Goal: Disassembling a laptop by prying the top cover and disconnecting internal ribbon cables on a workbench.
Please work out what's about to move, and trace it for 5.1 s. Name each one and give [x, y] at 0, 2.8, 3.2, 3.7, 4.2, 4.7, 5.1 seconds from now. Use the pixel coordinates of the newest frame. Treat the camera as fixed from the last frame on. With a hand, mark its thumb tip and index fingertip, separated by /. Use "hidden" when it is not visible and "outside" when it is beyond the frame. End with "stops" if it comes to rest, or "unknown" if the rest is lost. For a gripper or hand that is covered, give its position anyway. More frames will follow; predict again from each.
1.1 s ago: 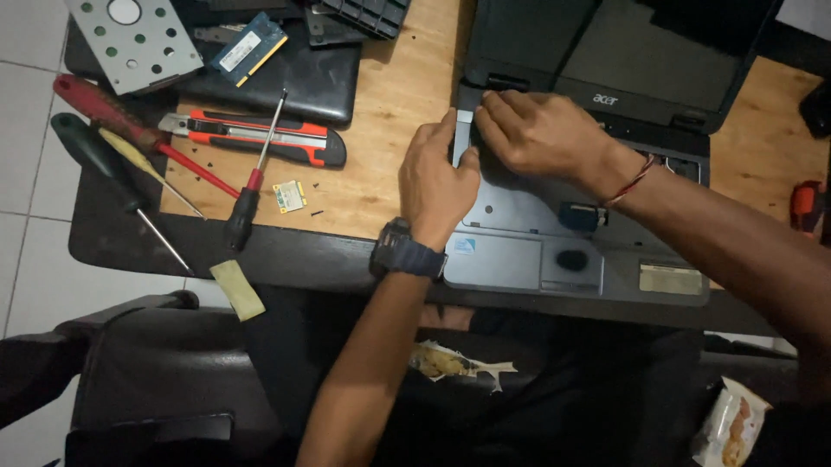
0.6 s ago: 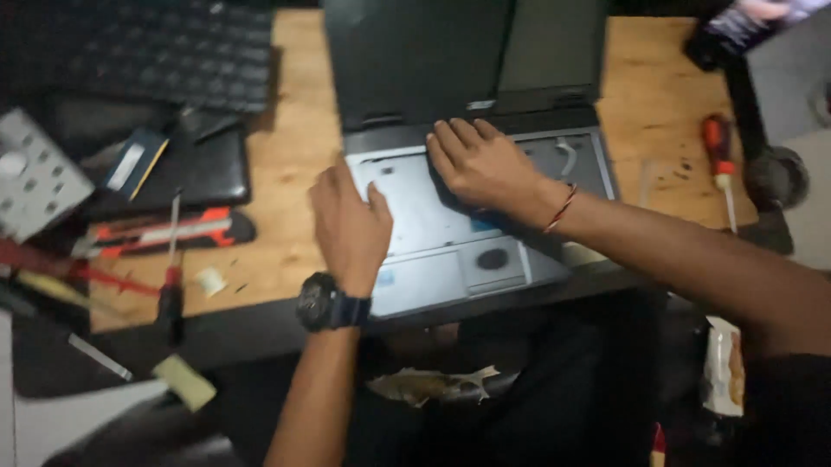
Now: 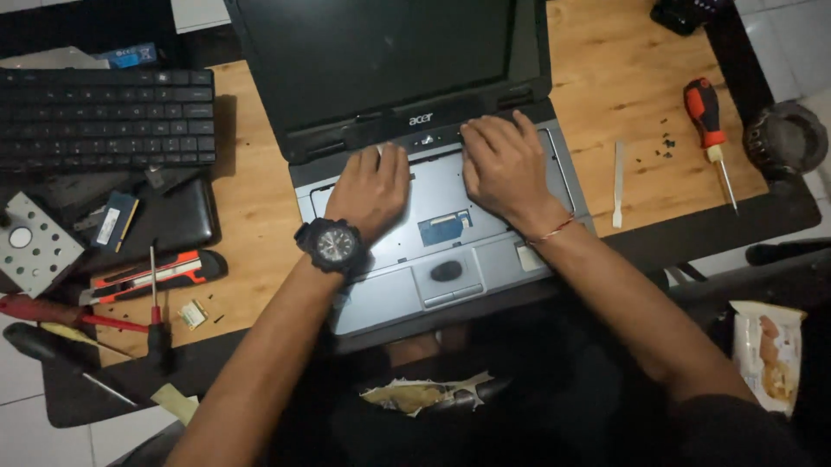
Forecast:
silver and black Acer laptop: [425, 143] [424, 150] [424, 141] [427, 141] [430, 141] [429, 141] [440, 132]
left hand: [402, 174]/[403, 151] [398, 170]/[401, 158] [412, 163]/[412, 155] [417, 167]/[419, 154] [426, 159]/[423, 140] [430, 164]/[428, 147] [456, 160]/[448, 138]

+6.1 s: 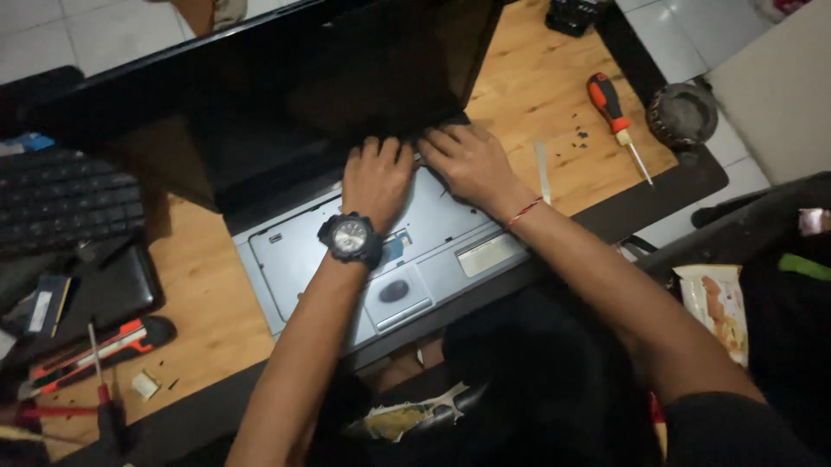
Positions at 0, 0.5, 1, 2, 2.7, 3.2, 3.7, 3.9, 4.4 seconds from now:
left hand: [412, 160]/[407, 145] [419, 157]/[418, 148] [420, 160]/[420, 155] [432, 157]/[429, 151] stops
right hand: [423, 153]/[419, 143] [441, 155]/[458, 118] [446, 149]/[469, 127] [450, 149]/[470, 143] [450, 151]/[474, 141] stops

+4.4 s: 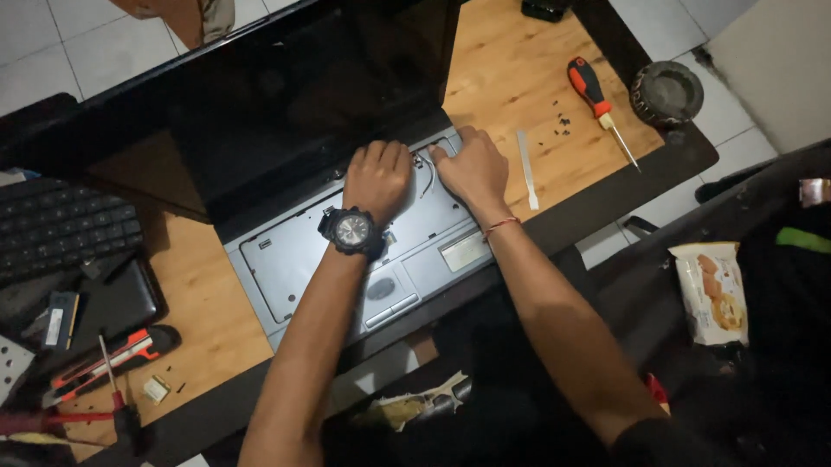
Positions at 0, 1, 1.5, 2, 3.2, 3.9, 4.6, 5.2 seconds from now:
silver and black Acer laptop: [339, 174] [338, 175] [337, 174] [337, 177] [339, 173] [339, 174] [335, 175] [329, 192]
left hand: [406, 160]/[403, 153] [407, 160]/[405, 154] [405, 159]/[403, 155] [403, 159]/[401, 158] [408, 157]/[401, 156] [409, 158]/[402, 148] [402, 159]/[399, 153] [396, 196]/[391, 186]
right hand: [433, 152]/[455, 137] [429, 153]/[453, 140] [430, 155]/[454, 140] [433, 156]/[444, 143] [447, 121]/[444, 107] [445, 119]/[444, 113] [459, 140]/[457, 141] [454, 203]/[447, 195]

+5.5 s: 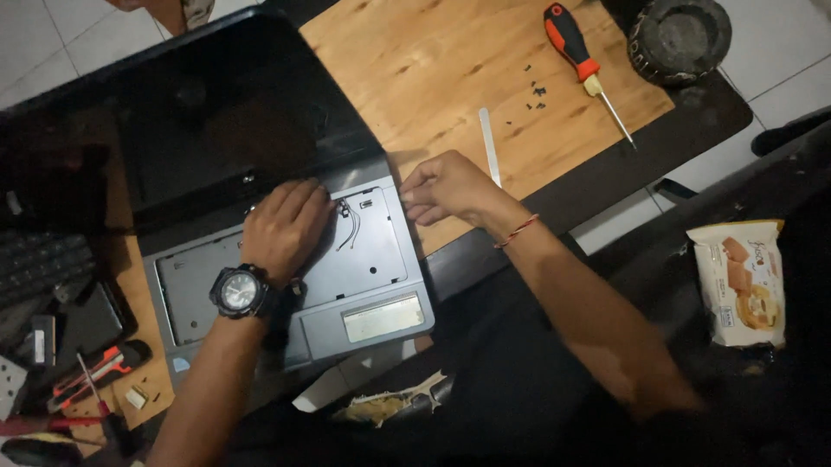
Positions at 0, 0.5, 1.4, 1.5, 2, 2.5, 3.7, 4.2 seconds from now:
silver and black Acer laptop: [252, 208] [256, 212] [271, 211] stops
flat metal pry tool: [490, 150] [488, 137] [452, 172] [443, 178] [468, 206] [466, 199] [456, 188] [462, 202]
left hand: [331, 201]/[325, 192] [437, 256]/[388, 225] [420, 246]/[396, 223] [418, 246]/[396, 222] [418, 265]/[396, 230] [418, 265]/[400, 237] [417, 265]/[395, 235] [412, 235]/[389, 232]
right hand: [405, 197]/[403, 188] [483, 162]/[504, 161] [437, 182]/[444, 158] [427, 195]/[441, 162] [438, 208]/[445, 199] [430, 200]/[435, 194] [426, 185]/[427, 193] [423, 194]/[433, 195]

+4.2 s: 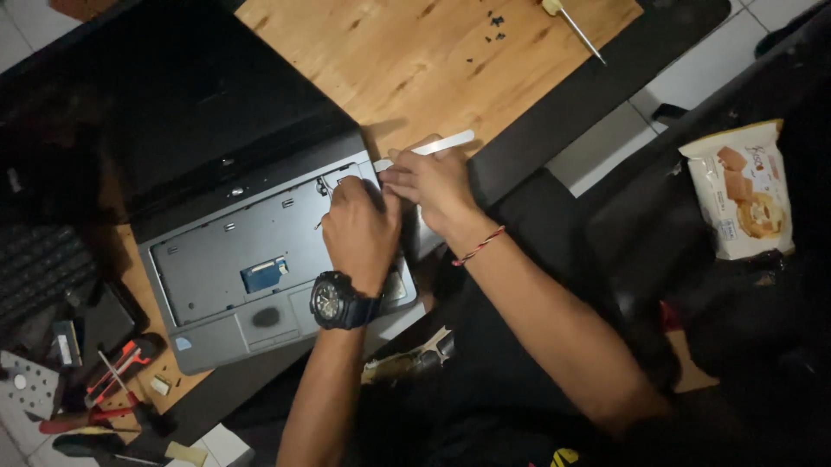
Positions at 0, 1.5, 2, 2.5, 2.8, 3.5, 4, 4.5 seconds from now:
flat metal pry tool: [426, 149] [423, 155] [425, 140] [427, 151] [450, 133] [416, 115] stops
left hand: [385, 193]/[363, 194] [380, 188]/[364, 191] [383, 192]/[368, 195] [384, 192]/[366, 194] [385, 193]/[368, 194] [389, 194]/[349, 155] [388, 190]/[356, 157] [387, 190]/[359, 158]
right hand: [391, 150]/[403, 151] [398, 144]/[407, 146] [392, 144]/[401, 140] [392, 154]/[402, 147] [413, 136]/[422, 132] [388, 118]/[390, 125] [387, 120]/[392, 127] [385, 125]/[392, 136]

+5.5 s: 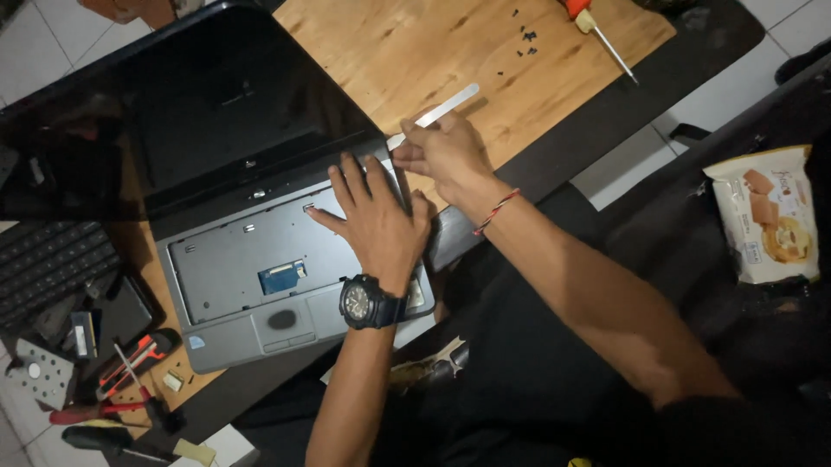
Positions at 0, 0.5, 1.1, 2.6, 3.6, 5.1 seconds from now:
silver and black Acer laptop: [258, 195] [254, 195] [253, 200] [250, 202] [249, 207] [295, 135]
flat metal pry tool: [434, 114] [437, 124] [435, 125] [439, 122] [511, 101] hidden
left hand: [413, 197]/[371, 159] [390, 183]/[357, 160] [398, 186]/[370, 159] [405, 206]/[371, 187] [356, 239]/[304, 214] [313, 282]/[299, 293]
right hand: [407, 122]/[409, 127] [410, 131]/[417, 134] [406, 129]/[413, 139] [407, 126]/[417, 135] [480, 85]/[489, 89] [224, 5]/[222, 0]

